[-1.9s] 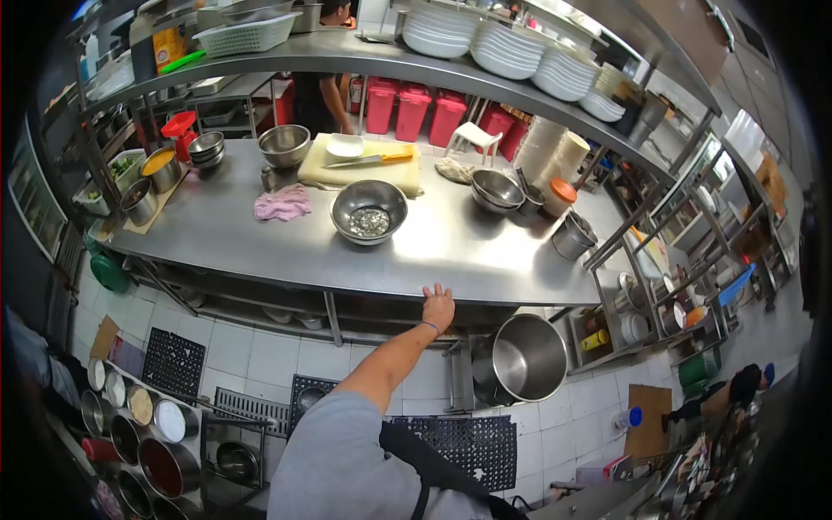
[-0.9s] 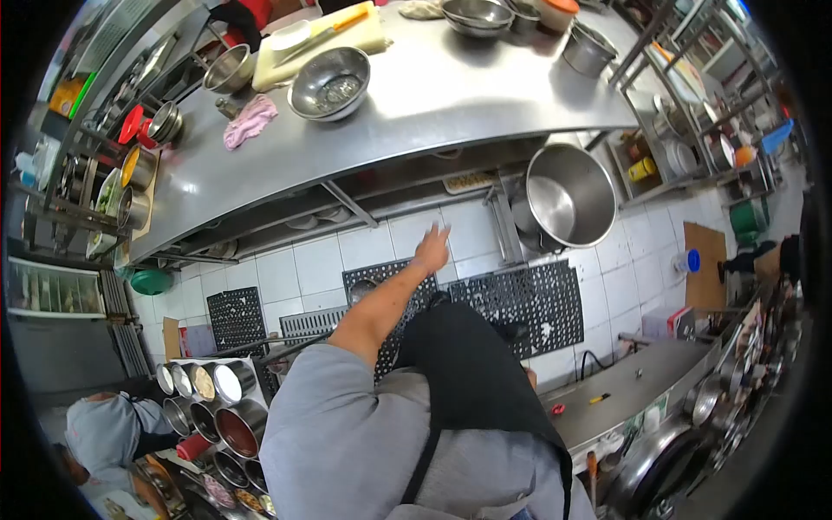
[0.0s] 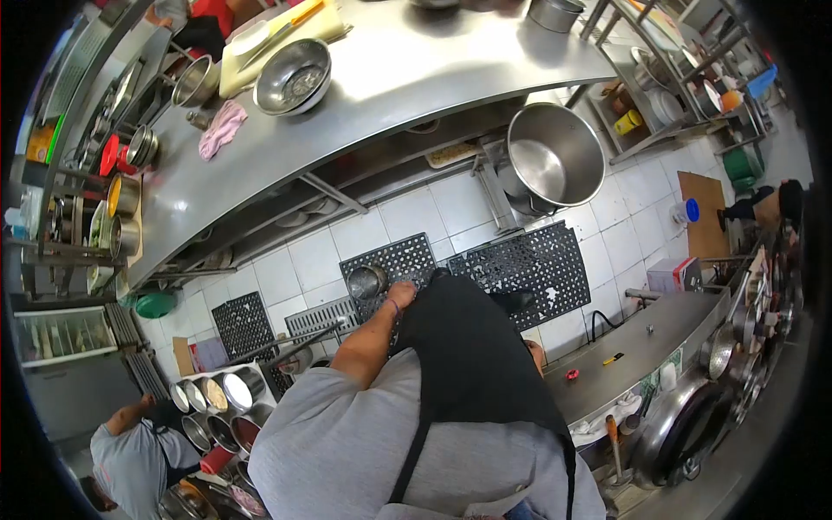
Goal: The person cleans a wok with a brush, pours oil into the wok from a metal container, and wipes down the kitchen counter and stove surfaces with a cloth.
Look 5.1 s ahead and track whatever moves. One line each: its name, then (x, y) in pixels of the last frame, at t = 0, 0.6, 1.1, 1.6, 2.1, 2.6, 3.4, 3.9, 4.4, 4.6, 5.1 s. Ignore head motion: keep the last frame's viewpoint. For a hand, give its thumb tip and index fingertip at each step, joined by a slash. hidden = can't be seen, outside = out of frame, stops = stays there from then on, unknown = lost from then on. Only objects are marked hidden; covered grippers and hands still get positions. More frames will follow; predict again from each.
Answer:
left hand: (415, 288)/(415, 293) (418, 287)/(416, 290) (416, 292)/(412, 287) (418, 294)/(414, 291) (420, 301)/(418, 297) (425, 299)/(424, 301) (414, 307)/(412, 302) (469, 294)/(465, 287) (508, 283)/(501, 274) (522, 277)/(514, 268) (577, 273)/(562, 281)
right hand: (521, 344)/(521, 340) (523, 338)/(523, 335) (521, 334)/(521, 331) (520, 337)/(519, 333) (520, 338)/(520, 336) (515, 333)/(515, 342) (504, 342)/(506, 349) (528, 355)/(527, 354) (549, 354)/(547, 351) (553, 361)/(550, 358) (514, 345)/(510, 345)

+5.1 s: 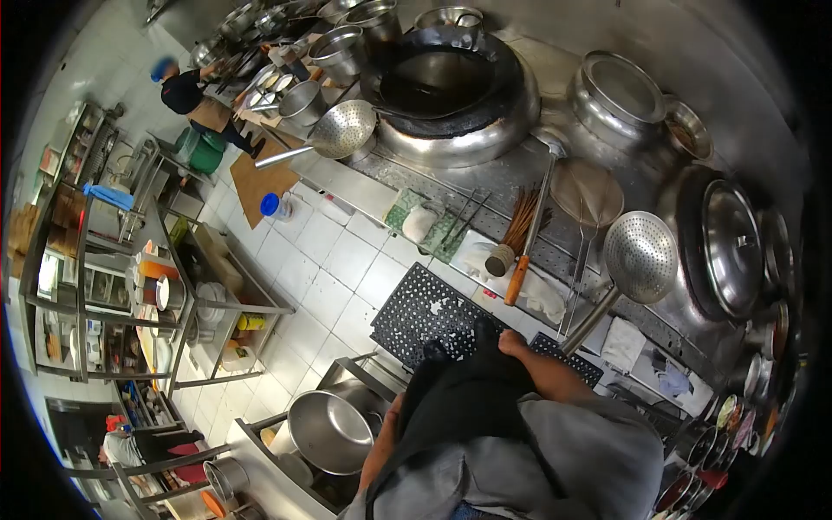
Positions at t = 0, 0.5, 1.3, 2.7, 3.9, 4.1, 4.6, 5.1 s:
left hand: (405, 402)/(419, 391) (392, 396)/(391, 394) (376, 368)/(378, 370) (439, 491)/(447, 485) outside outside outside (341, 513)/(342, 514)
right hand: (498, 341)/(501, 342) (506, 372)/(509, 376) (481, 339)/(483, 341) (446, 321)/(448, 324) (512, 370)/(509, 366) (502, 399)/(500, 394) (508, 378)/(507, 377) (476, 367)/(478, 363)

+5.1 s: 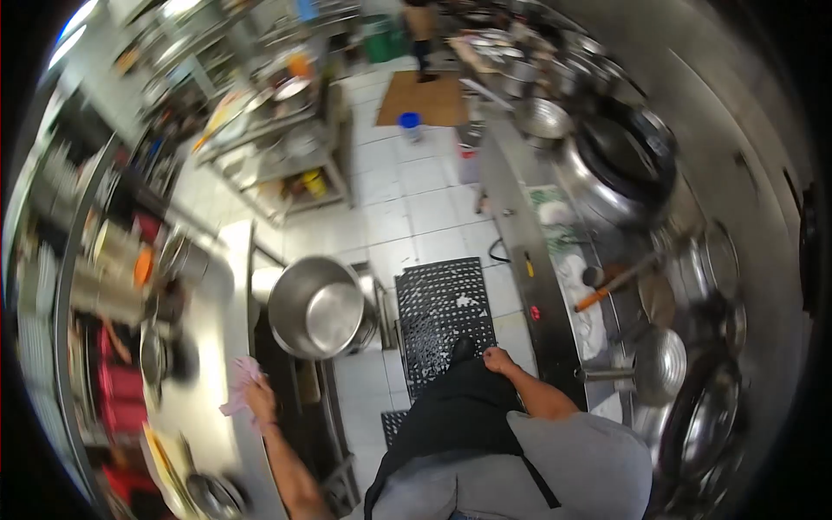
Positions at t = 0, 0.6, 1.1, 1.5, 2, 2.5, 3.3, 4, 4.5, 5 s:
pink cloth: (243, 385) (543, 224) (482, 132) (462, 144) (484, 217) (503, 234) (537, 96) (500, 86) (534, 121) (525, 117)
left hand: (262, 375)/(258, 378) (499, 216)/(509, 224) (452, 139)/(472, 146) (445, 156)/(458, 166) (457, 231)/(466, 214) (454, 230)/(453, 232) (530, 148)/(535, 144) (495, 113)/(503, 105) (513, 168)/(529, 167) (512, 166)/(524, 161)
right hand: (484, 356)/(484, 355) (520, 284)/(540, 253) (495, 231)/(501, 220) (452, 192)/(454, 183) (484, 242)/(491, 237) (501, 256)/(504, 259) (523, 177)/(521, 179) (498, 199)/(499, 205) (494, 200)/(497, 204) (490, 221)/(491, 226)

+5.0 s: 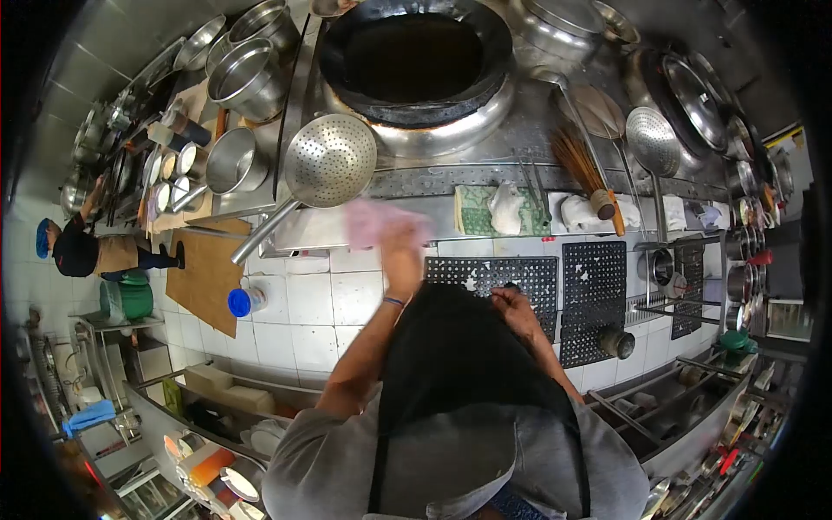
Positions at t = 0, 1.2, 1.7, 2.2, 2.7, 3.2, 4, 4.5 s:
pink cloth: (383, 224) (310, 240) (448, 254) (576, 269) (623, 210) (652, 102) (592, 39) (563, 51)
left hand: (415, 244)/(412, 223) (321, 235)/(309, 228) (443, 235)/(431, 234) (578, 234)/(573, 226) (638, 184)/(626, 191) (636, 96)/(621, 107) (586, 19)/(571, 23) (562, 35)/(559, 35)
right hand: (493, 299)/(490, 294) (522, 323)/(520, 314) (605, 316)/(601, 310) (635, 290)/(629, 280) (618, 232)/(612, 205) (666, 75)/(664, 76) outside outside/(566, 3)

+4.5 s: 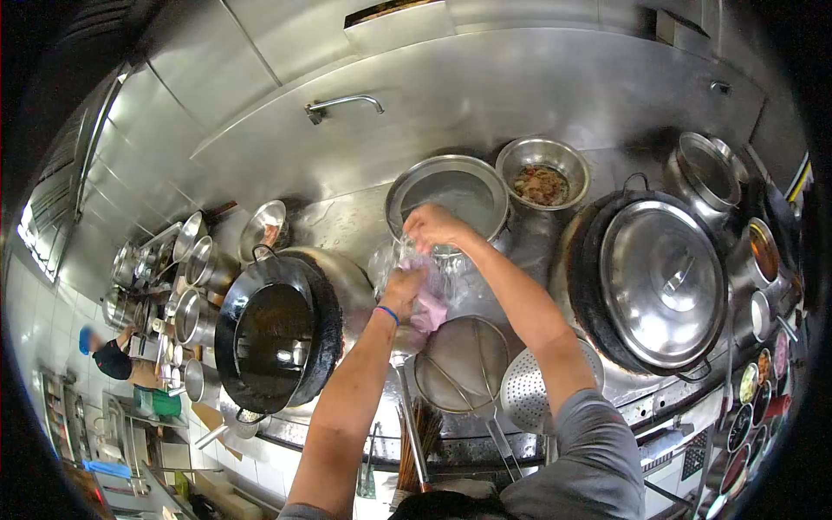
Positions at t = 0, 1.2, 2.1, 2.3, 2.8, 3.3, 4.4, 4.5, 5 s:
pink cloth: (424, 299) (412, 287) (430, 288) (422, 283) (428, 279) (416, 271) (418, 285) (421, 286) (429, 295)
left hand: (423, 274)/(423, 272) (394, 263)/(421, 264) (411, 268)/(420, 283) (404, 261)/(413, 274) (424, 266)/(418, 265) (410, 262)/(406, 249) (402, 273)/(418, 273) (405, 275)/(421, 276) (412, 271)/(416, 281)
right hand: (406, 234)/(407, 235) (406, 312)/(403, 262) (415, 260)/(422, 279) (442, 209)/(444, 205) (439, 210)/(436, 203) (413, 243)/(409, 245) (408, 285)/(420, 278) (413, 280)/(421, 282) (421, 260)/(420, 284)

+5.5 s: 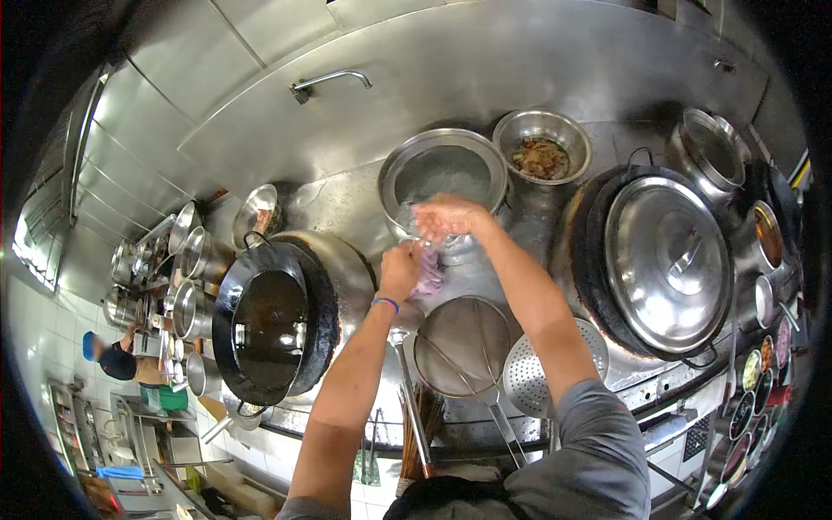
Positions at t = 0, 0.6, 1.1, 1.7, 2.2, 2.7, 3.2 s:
pink cloth: (428, 270) (422, 276) (387, 243) (423, 254) (415, 286) (426, 264) (425, 261)
left hand: (425, 243)/(414, 249) (413, 242)/(407, 239) (337, 208)/(344, 209) (431, 263)/(439, 266) (406, 259)/(418, 261) (420, 239)/(429, 239) (416, 237)/(427, 242)
right hand: (418, 209)/(420, 222) (411, 197)/(399, 207) (422, 265)/(427, 248) (427, 235)/(410, 222) (424, 257)/(416, 254) (413, 222)/(413, 234) (432, 191)/(430, 206)

